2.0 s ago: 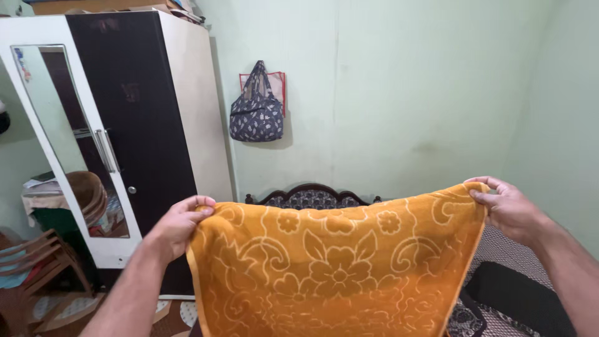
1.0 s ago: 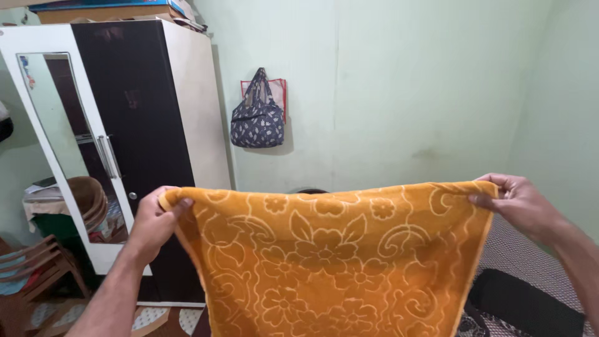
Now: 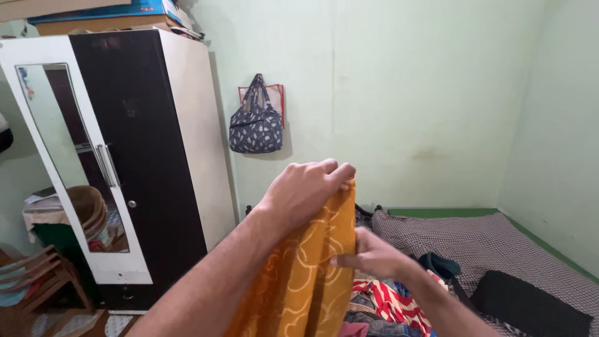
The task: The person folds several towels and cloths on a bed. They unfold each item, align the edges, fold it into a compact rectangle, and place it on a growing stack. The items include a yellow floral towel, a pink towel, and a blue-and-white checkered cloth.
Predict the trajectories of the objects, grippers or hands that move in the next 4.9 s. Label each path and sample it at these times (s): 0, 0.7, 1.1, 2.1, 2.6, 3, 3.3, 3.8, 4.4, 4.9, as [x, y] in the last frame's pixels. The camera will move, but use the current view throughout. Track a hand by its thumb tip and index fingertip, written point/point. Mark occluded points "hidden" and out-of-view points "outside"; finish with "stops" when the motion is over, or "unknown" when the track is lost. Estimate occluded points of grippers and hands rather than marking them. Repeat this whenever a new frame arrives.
yellow floral towel: [304, 271] [328, 274] [354, 260] [339, 266] [332, 277] [346, 285] [376, 278] [356, 292] [384, 269] [359, 282]
left hand: [334, 187]/[341, 170] [326, 195]/[314, 185] [319, 270]/[326, 258] [349, 200]/[345, 188] [356, 200]/[345, 197] [313, 226]/[312, 219] [289, 245]/[291, 236] [353, 223]/[354, 234] [307, 312]/[314, 326] [255, 263]/[252, 251]
right hand: [339, 262]/[329, 243] [336, 244]/[320, 232] [367, 207]/[357, 197] [376, 207]/[365, 197] [360, 203]/[345, 208] [393, 190]/[379, 193] [388, 189]/[384, 192] [388, 173]/[381, 180] [431, 133]/[415, 138] [479, 167]/[463, 166]

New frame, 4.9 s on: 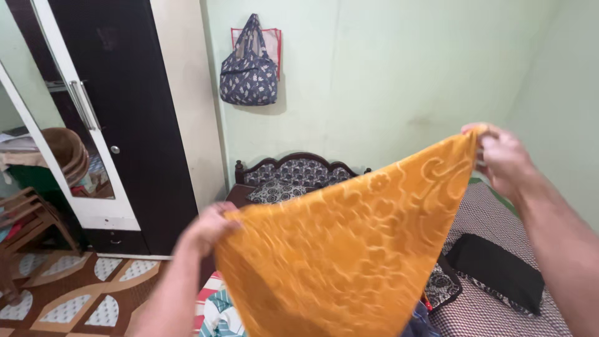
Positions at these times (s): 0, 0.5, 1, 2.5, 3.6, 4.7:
yellow floral towel: [346, 248] [300, 233] [297, 242] [331, 233] [306, 206] [329, 234]
left hand: [242, 227]/[239, 215] [193, 146]/[195, 139] [180, 165]/[179, 157] [219, 124]/[224, 125] [303, 102]/[301, 97] [268, 167]/[272, 166]
right hand: [481, 135]/[464, 134] [462, 164]/[443, 168] [447, 168]/[430, 174] [473, 116]/[478, 112] [373, 221]/[368, 209] [369, 189]/[372, 190]

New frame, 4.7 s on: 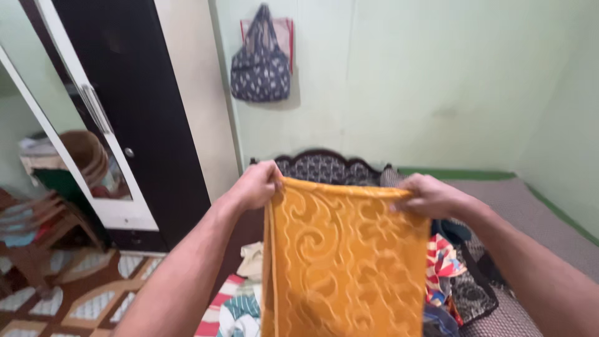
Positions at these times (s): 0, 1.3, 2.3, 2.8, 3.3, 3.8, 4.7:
yellow floral towel: [344, 262] [322, 313] [323, 305] [323, 287] [322, 288] outside outside
left hand: [273, 183]/[278, 182] outside [291, 316]/[291, 316] [319, 332]/[310, 299] [297, 325]/[303, 313] outside outside
right hand: [392, 208]/[394, 209] outside [365, 320]/[365, 321] [343, 322]/[342, 295] [356, 331]/[344, 307] outside outside

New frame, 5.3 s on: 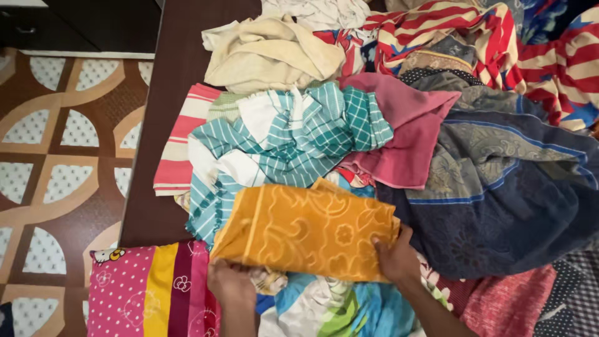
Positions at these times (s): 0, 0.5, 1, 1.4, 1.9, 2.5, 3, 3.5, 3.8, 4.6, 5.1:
yellow floral towel: [309, 231] [331, 234] [295, 222] [288, 235] [351, 238] [346, 236] [353, 270] [344, 276] [340, 278] [340, 295] [334, 297]
left hand: [222, 260]/[228, 255] [335, 285]/[300, 229] [244, 253]/[283, 229] [272, 258]/[272, 238] [320, 234]/[296, 207] [314, 225]/[314, 185] [300, 316]/[296, 305] [317, 314]/[315, 261] [322, 281]/[317, 260] [283, 289]/[277, 275] [263, 268]/[251, 241]
right hand: [377, 241]/[403, 230] [394, 237]/[395, 231] [309, 235]/[304, 232] [305, 250]/[304, 223] [446, 237]/[414, 216] [398, 230]/[429, 188] outside/[418, 307] outside/[390, 299] [387, 286]/[378, 266] [359, 264]/[354, 235] [364, 253]/[365, 235]

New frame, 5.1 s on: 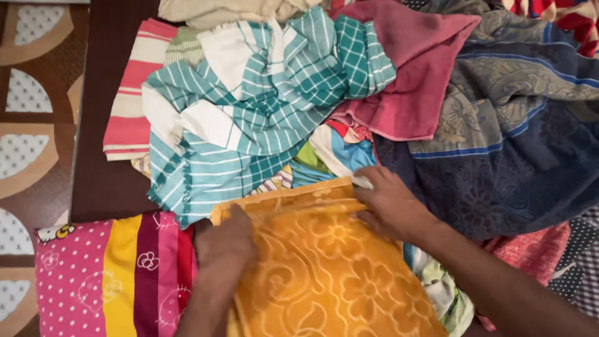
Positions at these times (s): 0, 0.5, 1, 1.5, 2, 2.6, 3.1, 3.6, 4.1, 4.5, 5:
yellow floral towel: [323, 267] [315, 260] [327, 245] [274, 106] [290, 199] [290, 198] [298, 202] [294, 203] [305, 197] [306, 201] [304, 244]
left hand: [241, 238]/[227, 208] [268, 234]/[260, 188] [277, 220]/[276, 177] [265, 222]/[271, 190] [249, 222]/[209, 205] [264, 192]/[267, 178] [234, 171]/[218, 171] [253, 234]/[250, 231] [247, 207]/[217, 175] [237, 155]/[235, 142] [278, 288]/[277, 261]
right hand: [356, 218]/[357, 198] [335, 208]/[335, 177] [347, 175]/[341, 161] [400, 205]/[397, 194] [354, 212]/[383, 163] [330, 229]/[320, 210] [359, 146]/[370, 154] [360, 170]/[380, 166] [370, 170]/[375, 135] [338, 145]/[331, 123] [378, 261]/[364, 225]

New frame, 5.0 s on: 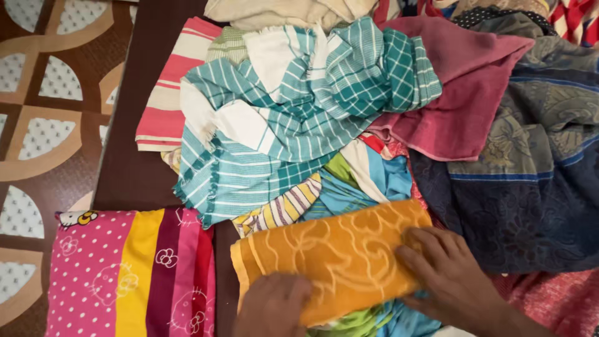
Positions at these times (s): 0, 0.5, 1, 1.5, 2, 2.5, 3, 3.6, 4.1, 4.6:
yellow floral towel: [332, 262] [382, 65] [324, 229] [326, 163] [312, 165] [313, 170] [313, 171] [315, 167] [313, 166] [311, 170]
left hand: [301, 307]/[303, 278] [224, 126]/[242, 70] [283, 302]/[287, 284] [259, 144]/[252, 132] [304, 177]/[275, 137] [291, 173]/[256, 141] [289, 172]/[254, 141] [290, 172]/[254, 142] [287, 172]/[247, 142] [292, 175]/[252, 141]
right hand: [412, 288]/[400, 248] [488, 91]/[484, 23] [427, 279]/[407, 267] [386, 125]/[388, 97] [349, 172]/[367, 131] [363, 175]/[381, 138] [361, 173]/[380, 138] [358, 209]/[355, 162] [354, 194]/[336, 156] [342, 195]/[333, 162]

